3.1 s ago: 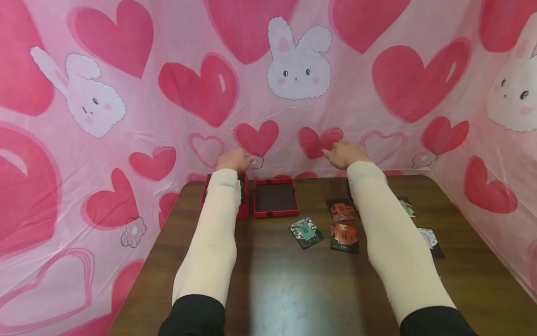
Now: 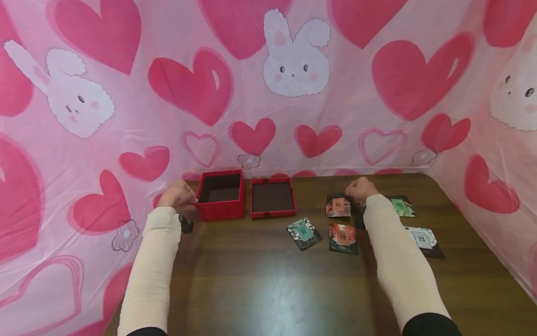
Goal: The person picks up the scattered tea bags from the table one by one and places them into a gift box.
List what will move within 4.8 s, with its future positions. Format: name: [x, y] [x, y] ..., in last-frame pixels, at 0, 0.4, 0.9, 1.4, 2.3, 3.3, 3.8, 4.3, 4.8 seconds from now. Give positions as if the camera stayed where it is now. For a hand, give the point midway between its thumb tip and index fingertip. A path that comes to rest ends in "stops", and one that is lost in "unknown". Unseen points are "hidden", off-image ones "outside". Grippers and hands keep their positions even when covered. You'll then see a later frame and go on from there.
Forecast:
red tea bag: [338, 206] [329, 182] [302, 174] [275, 171] [231, 175] [220, 194] stops
right hand: [348, 192] [339, 172] [314, 163] [285, 161] [242, 164] [254, 168] [288, 171] [303, 190] [305, 217]

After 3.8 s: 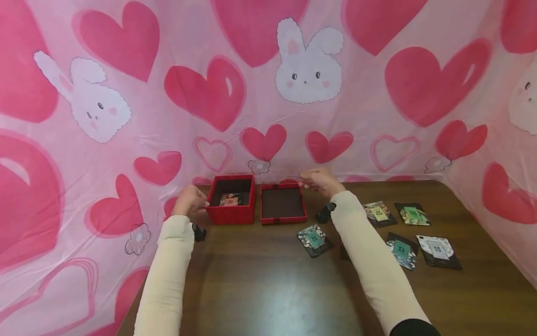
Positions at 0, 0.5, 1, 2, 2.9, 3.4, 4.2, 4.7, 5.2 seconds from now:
teal tea bag: [315, 240] [315, 240] [315, 240] [317, 239] [279, 192] [255, 186] [233, 182] [237, 200] [237, 200]
right hand: [299, 176] [314, 196] [316, 223] [324, 225] [295, 186] [271, 182] [244, 182] [257, 181] [289, 179]

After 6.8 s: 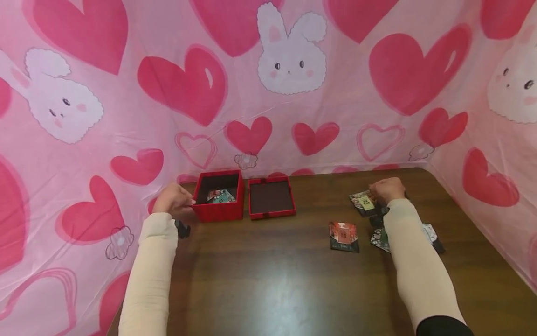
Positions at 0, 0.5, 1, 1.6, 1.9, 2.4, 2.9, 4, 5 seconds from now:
yellow tea bag: [365, 203] [363, 202] [362, 203] [362, 205] [362, 205] [359, 202] [353, 172] [302, 166] [254, 170]
right hand: [373, 189] [371, 194] [371, 197] [370, 198] [371, 200] [375, 197] [370, 174] [319, 167] [271, 171]

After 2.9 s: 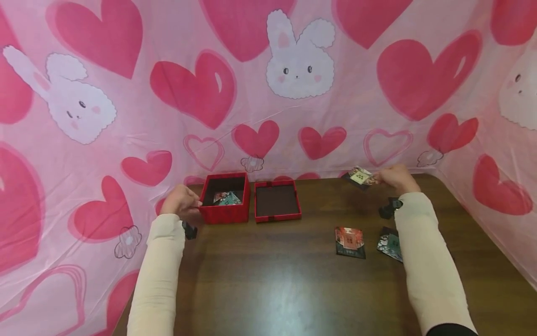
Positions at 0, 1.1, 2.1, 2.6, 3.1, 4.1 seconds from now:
yellow tea bag: [360, 176] [309, 169] [261, 172] [243, 177] [225, 180] [229, 199]
right hand: [377, 178] [326, 170] [277, 174] [257, 178] [240, 180] [243, 182]

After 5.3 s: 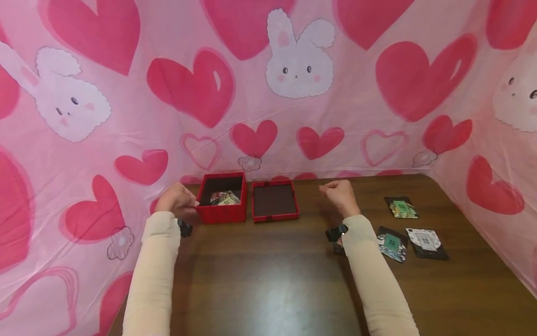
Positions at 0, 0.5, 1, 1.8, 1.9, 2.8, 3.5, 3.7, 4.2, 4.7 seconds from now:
red tea bag: hidden [347, 240] [347, 240] [347, 240] [347, 240] [348, 240] [349, 234] [348, 231] [340, 203] [307, 194]
right hand: [321, 189] [347, 202] [360, 213] [361, 233] [362, 233] [361, 234] [365, 229] [363, 226] [357, 201] [325, 190]

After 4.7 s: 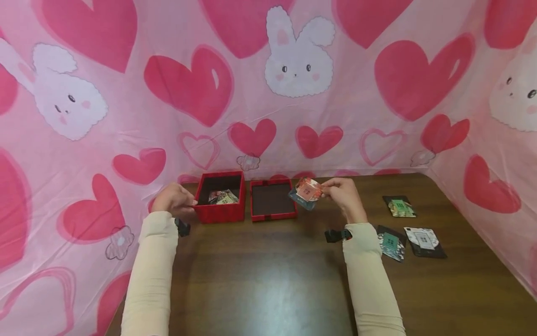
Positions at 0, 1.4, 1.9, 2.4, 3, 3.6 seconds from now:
red tea bag: [306, 193] [227, 183] [225, 197] stops
right hand: [324, 189] [242, 179] [236, 179] [279, 178] [341, 183] [397, 187]

